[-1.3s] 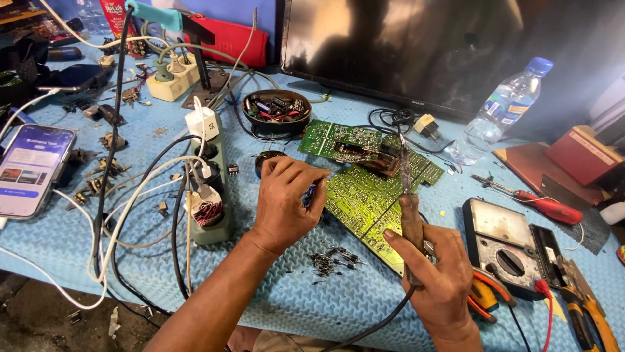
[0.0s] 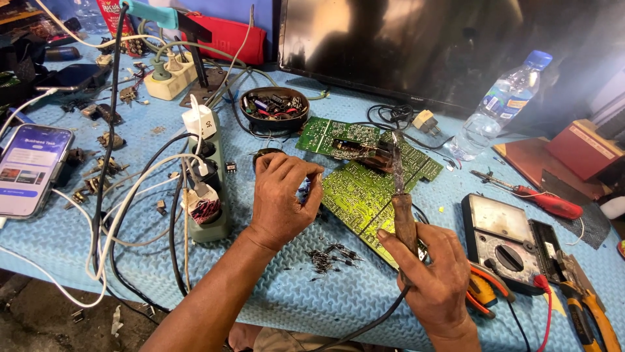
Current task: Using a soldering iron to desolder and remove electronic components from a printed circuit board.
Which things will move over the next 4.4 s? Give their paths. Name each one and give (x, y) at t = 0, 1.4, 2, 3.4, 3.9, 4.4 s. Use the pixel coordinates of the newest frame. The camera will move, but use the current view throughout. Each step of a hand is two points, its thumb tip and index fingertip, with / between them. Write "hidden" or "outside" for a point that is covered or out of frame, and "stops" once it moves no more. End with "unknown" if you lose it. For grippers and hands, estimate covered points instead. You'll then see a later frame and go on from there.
soldering iron with brown handle: (402, 207) (403, 207) (403, 207) hidden outside (420, 298)
right hand: (410, 248)/(383, 235) (409, 241)/(383, 236) (409, 241)/(384, 235) outside outside (404, 325)/(400, 329)

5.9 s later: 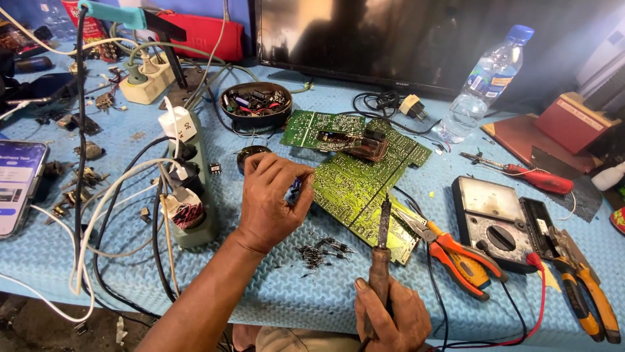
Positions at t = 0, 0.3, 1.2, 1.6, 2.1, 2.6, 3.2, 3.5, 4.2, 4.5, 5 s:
left hand: (315, 178)/(312, 174) (303, 171)/(306, 162) (285, 158)/(288, 150) (260, 155)/(267, 145) (253, 154)/(266, 147) (248, 152)/(261, 144) (249, 149)/(255, 144) (248, 149)/(257, 143) (250, 155)/(265, 155) stops

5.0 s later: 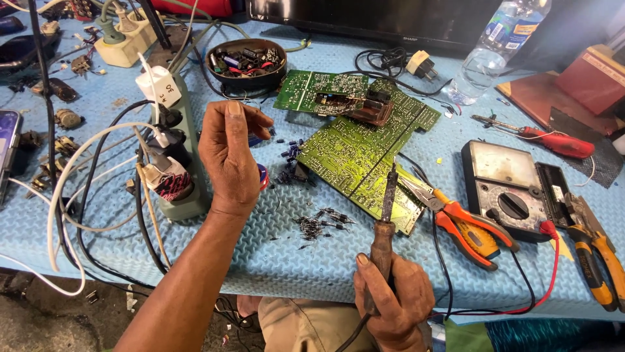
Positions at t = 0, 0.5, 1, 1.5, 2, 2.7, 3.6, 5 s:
soldering iron with brown handle: (385, 232) (385, 232) (387, 232) (385, 234) (385, 234) (438, 298) outside outside
short piece of solder wire: hidden hidden hidden hidden hidden (356, 346) hidden outside
left hand: (235, 114)/(254, 119) (236, 114)/(254, 119) (261, 138)/(262, 127) (263, 257)/(259, 238) (276, 251)/(271, 225) (350, 351)/(337, 323) outside outside
right hand: (359, 271)/(361, 261) (358, 271)/(361, 261) (362, 267)/(362, 261) (364, 263)/(360, 262) (368, 263)/(361, 263) (416, 346)/(433, 348) outside outside

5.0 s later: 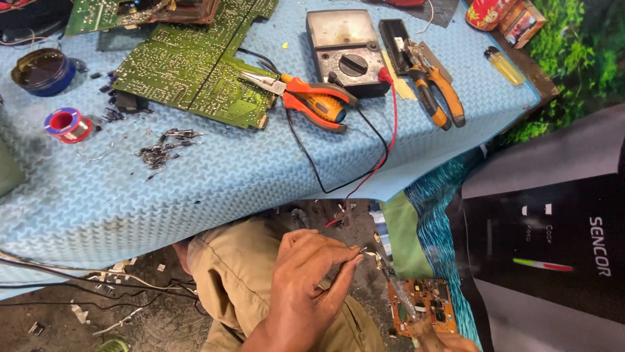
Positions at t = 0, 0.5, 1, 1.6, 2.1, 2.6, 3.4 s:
soldering iron with brown handle: (418, 325) (414, 326) (412, 323) (410, 326) (447, 320) (439, 323) (423, 328)
short piece of solder wire: (367, 253) (369, 256) (374, 256) (373, 258) (370, 271) (358, 262) (335, 254)
left hand: (358, 256)/(355, 258) (363, 260)/(361, 262) (369, 262)/(364, 263) (369, 265)/(365, 268) (365, 273)/(362, 279) (349, 267)/(348, 273) (328, 258)/(328, 276)
right hand: (420, 304)/(418, 339) (407, 315)/outside (427, 325)/(407, 337) (432, 340)/(408, 332) outside (416, 310)/(417, 307) (415, 317)/(421, 338)

